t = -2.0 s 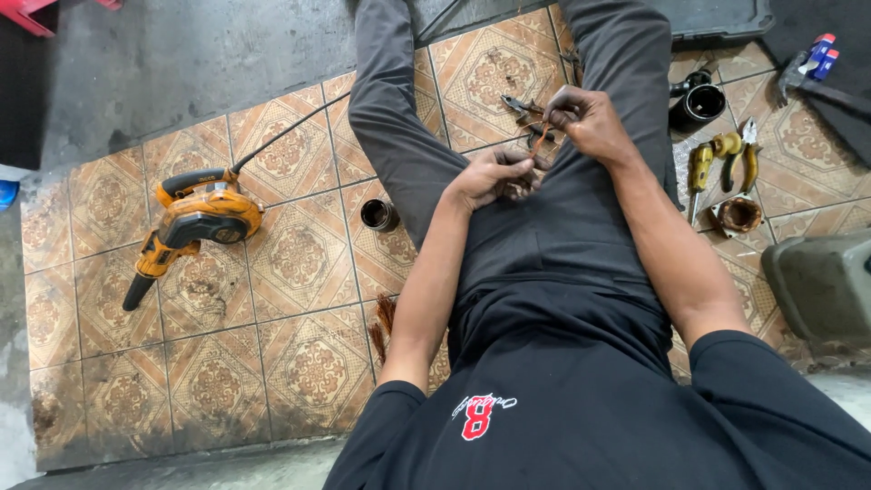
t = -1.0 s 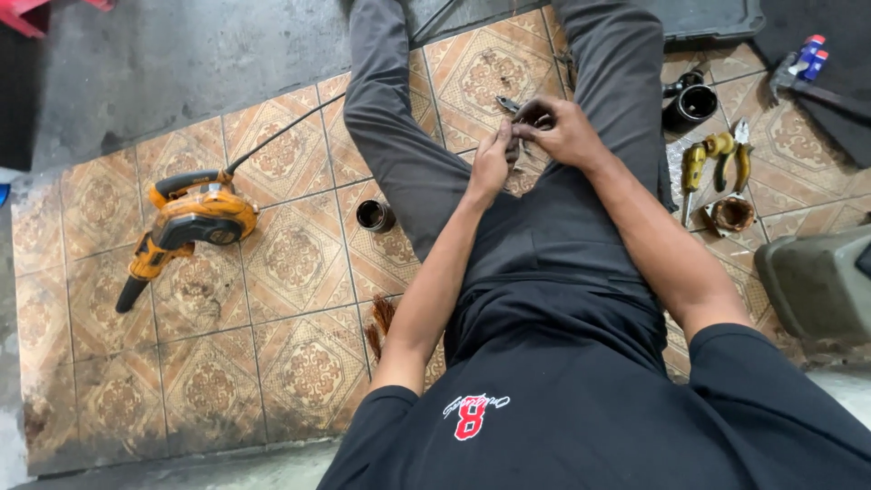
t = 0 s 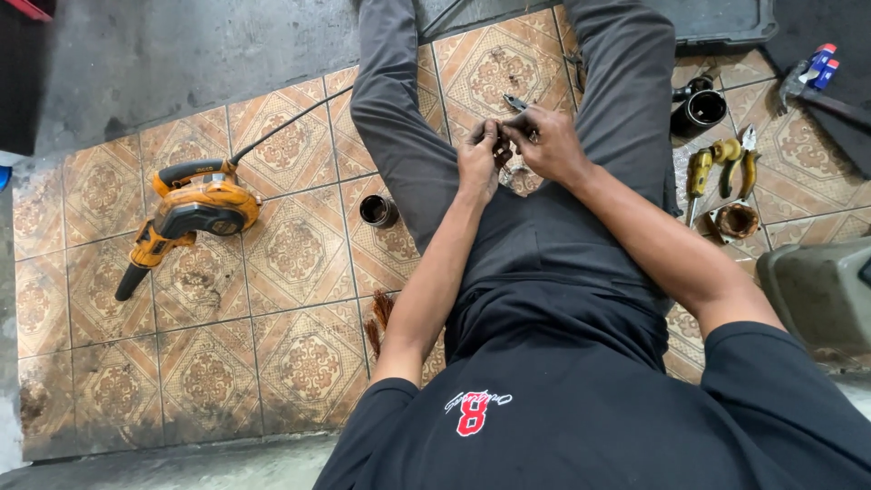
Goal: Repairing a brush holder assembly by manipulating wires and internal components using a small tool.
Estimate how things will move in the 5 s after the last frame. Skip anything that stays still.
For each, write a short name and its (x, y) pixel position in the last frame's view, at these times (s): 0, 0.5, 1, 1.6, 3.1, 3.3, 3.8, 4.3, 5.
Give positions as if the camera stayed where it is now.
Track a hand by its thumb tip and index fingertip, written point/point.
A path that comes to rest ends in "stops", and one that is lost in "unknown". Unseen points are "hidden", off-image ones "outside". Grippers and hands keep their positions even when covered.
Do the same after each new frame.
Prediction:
small copper wire bundle: (499, 142) (498, 146) (473, 143) (470, 146) (494, 133) (497, 133) (464, 133) (479, 147) (476, 138)
left hand: (490, 119)/(498, 125) (484, 112)/(493, 114) (445, 118)/(452, 120) (422, 108)/(441, 117) (451, 112)/(488, 115) (483, 117)/(499, 111) (471, 122)/(481, 126) (458, 131)/(470, 124) (455, 122)/(481, 117)
right hand: (502, 130)/(509, 131) (494, 139)/(496, 134) (504, 145)/(489, 124) (487, 155)/(490, 156) (507, 150)/(522, 163) (510, 144)/(521, 171) (488, 159)/(501, 168) (488, 162)/(503, 171) (500, 143)/(521, 161)

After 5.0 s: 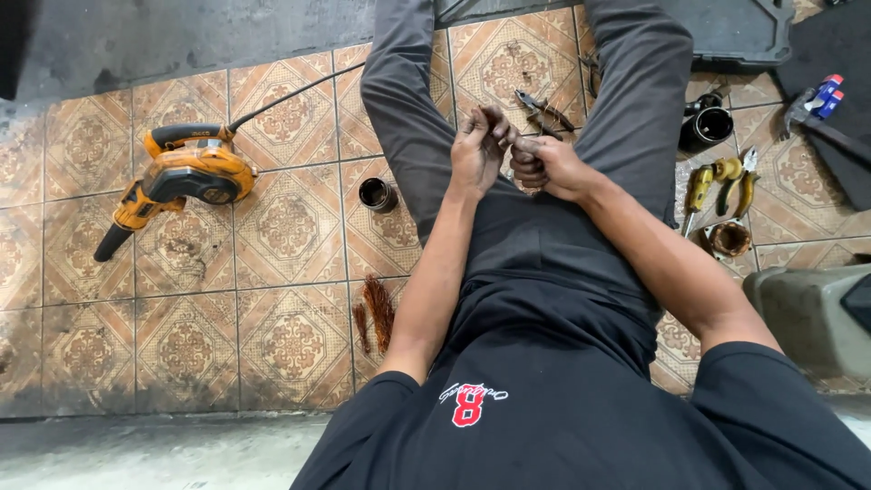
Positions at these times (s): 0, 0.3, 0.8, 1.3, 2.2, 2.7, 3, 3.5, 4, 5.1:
small copper wire bundle: (493, 128) (491, 145) (481, 137) (496, 117) (537, 142) (529, 148) (537, 141) (532, 160) (539, 133) (503, 134)
left hand: (472, 109)/(500, 107) (464, 114)/(481, 133) (457, 115)/(470, 122) (497, 120)/(507, 132) (525, 150)/(530, 155) (522, 149)/(532, 146) (531, 146)/(532, 150) (543, 133)/(547, 147) (537, 133)/(534, 157) (498, 97)/(510, 94)
right hand: (517, 135)/(536, 156) (502, 163)/(516, 181) (509, 149)/(526, 172) (535, 154)/(536, 147) (540, 154)/(534, 126) (545, 148)/(537, 141) (556, 132)/(542, 128) (560, 144)/(559, 143) (560, 131)/(555, 126) (510, 151)/(511, 136)

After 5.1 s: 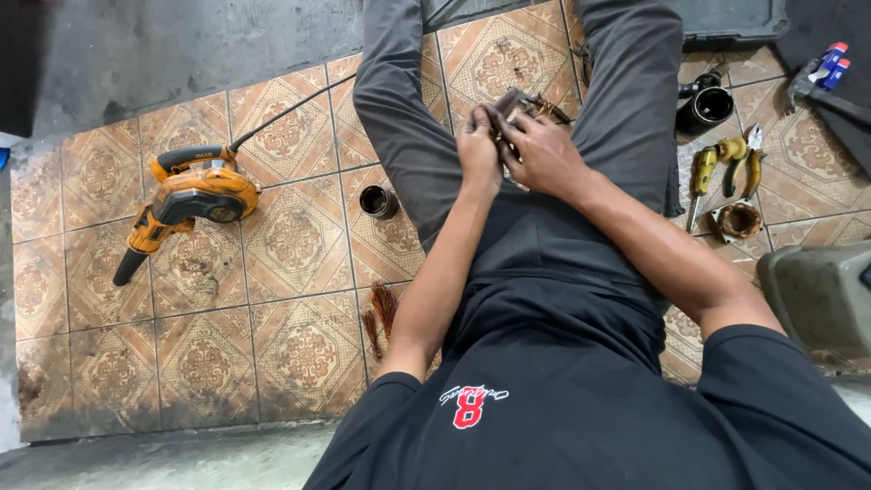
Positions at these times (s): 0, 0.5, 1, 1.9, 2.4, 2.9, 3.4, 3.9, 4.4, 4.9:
small copper wire bundle: (493, 132) (480, 144) (476, 154) (484, 139) (493, 131) (489, 135) (488, 140) (487, 140) (470, 146) (517, 150)
left hand: (485, 97)/(497, 93) (438, 118)/(448, 124) (428, 119)/(434, 127) (458, 110)/(470, 121) (469, 113)/(488, 105) (461, 109)/(479, 109) (465, 113)/(477, 119) (455, 107)/(460, 114) (441, 113)/(455, 127) (516, 133)/(522, 151)
right hand: (501, 149)/(501, 134) (496, 157)/(493, 154) (493, 163)/(489, 163) (495, 155)/(505, 158) (507, 134)/(519, 154) (502, 133)/(519, 153) (494, 145)/(513, 165) (499, 156)/(499, 148) (509, 163)/(513, 157) (513, 166)/(514, 120)

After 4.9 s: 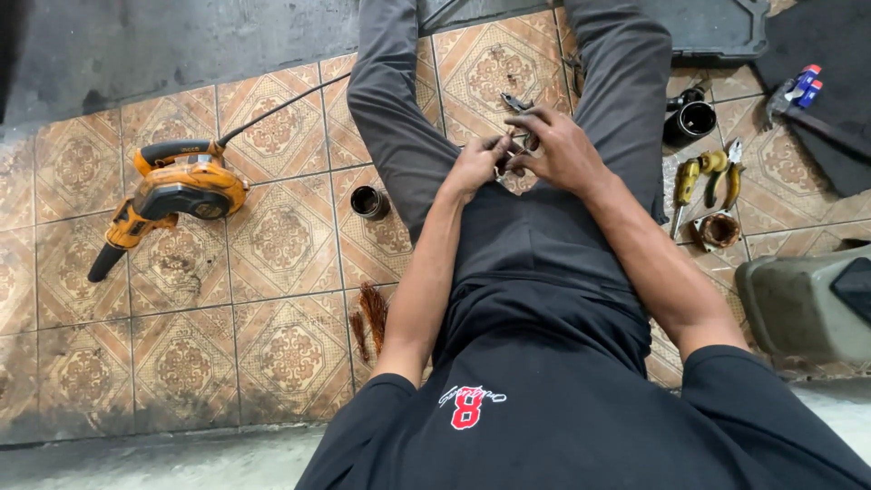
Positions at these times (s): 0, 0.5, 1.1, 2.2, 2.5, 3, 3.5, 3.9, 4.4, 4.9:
small copper wire bundle: (509, 151) (517, 147) (524, 131) (516, 132) (492, 137) (491, 139) (484, 137) (473, 145) (471, 153) (485, 148)
left hand: (508, 135)/(513, 153) (521, 142)/(525, 159) (525, 132)/(527, 153) (516, 132)/(520, 143) (498, 123)/(504, 127) (480, 116)/(489, 117) (464, 107)/(478, 121) (432, 117)/(448, 126) (416, 122)/(431, 128) (434, 113)/(451, 123)
right hand: (505, 167)/(507, 121) (521, 147)/(516, 138) (525, 126)/(529, 132) (546, 125)/(538, 115) (529, 133)/(523, 118) (496, 138)/(493, 133) (485, 138)/(495, 136) (494, 151)/(497, 149) (482, 168)/(483, 165) (496, 165)/(496, 156)

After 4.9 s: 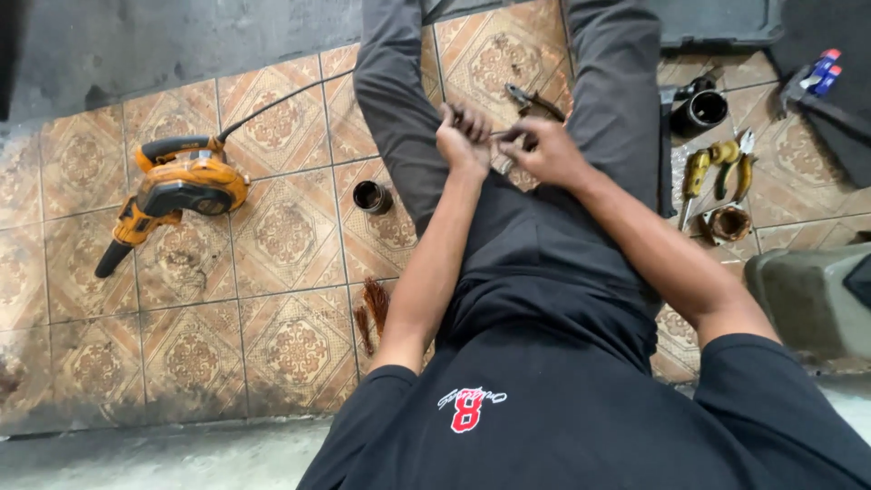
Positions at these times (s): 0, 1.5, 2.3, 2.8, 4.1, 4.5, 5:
small copper wire bundle: (490, 135) (503, 140) (467, 109) (526, 132) (534, 125) (525, 126) (528, 135)
left hand: (437, 100)/(456, 110) (477, 98)/(492, 113) (458, 97)/(471, 104) (525, 124)/(531, 128) (529, 123)/(527, 151) (519, 122)/(524, 141) (521, 127)/(523, 144)
right hand: (501, 152)/(501, 143) (504, 148)/(529, 164) (520, 159)/(512, 154) (525, 147)/(529, 110) (550, 126)/(541, 122) (534, 136)/(533, 119) (538, 133)/(533, 127)

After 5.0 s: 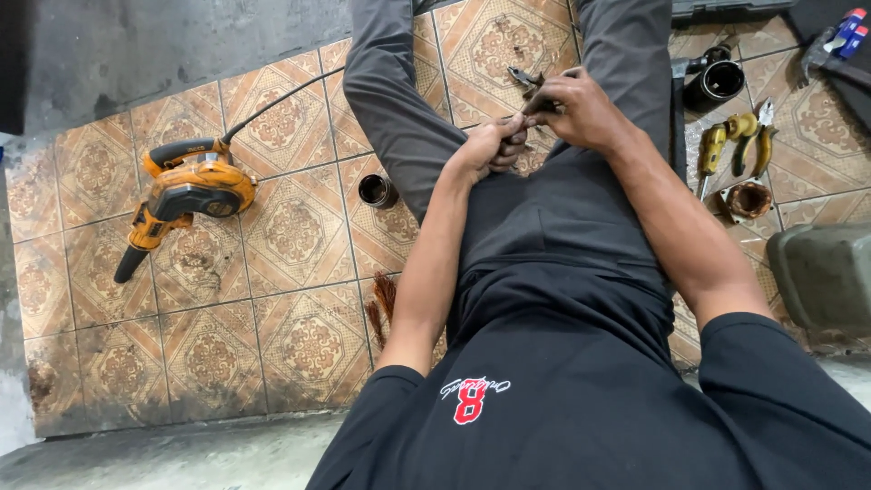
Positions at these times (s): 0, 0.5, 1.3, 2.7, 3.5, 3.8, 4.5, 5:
small copper wire bundle: (525, 122) (514, 144) (503, 76) (500, 130) (490, 139) (492, 145) (493, 121) (493, 101)
left hand: (518, 114)/(521, 131) (518, 95)/(533, 140) (502, 70)/(491, 113) (492, 120)/(511, 142) (488, 137)/(484, 167) (487, 141)/(485, 172) (483, 115)/(493, 148) (485, 97)/(501, 103)
right hand: (535, 120)/(530, 114) (549, 129)/(537, 123) (531, 69)/(518, 60) (507, 127)/(511, 119) (512, 148)/(497, 136) (528, 151)/(508, 139) (499, 118)/(508, 116) (502, 104)/(501, 86)

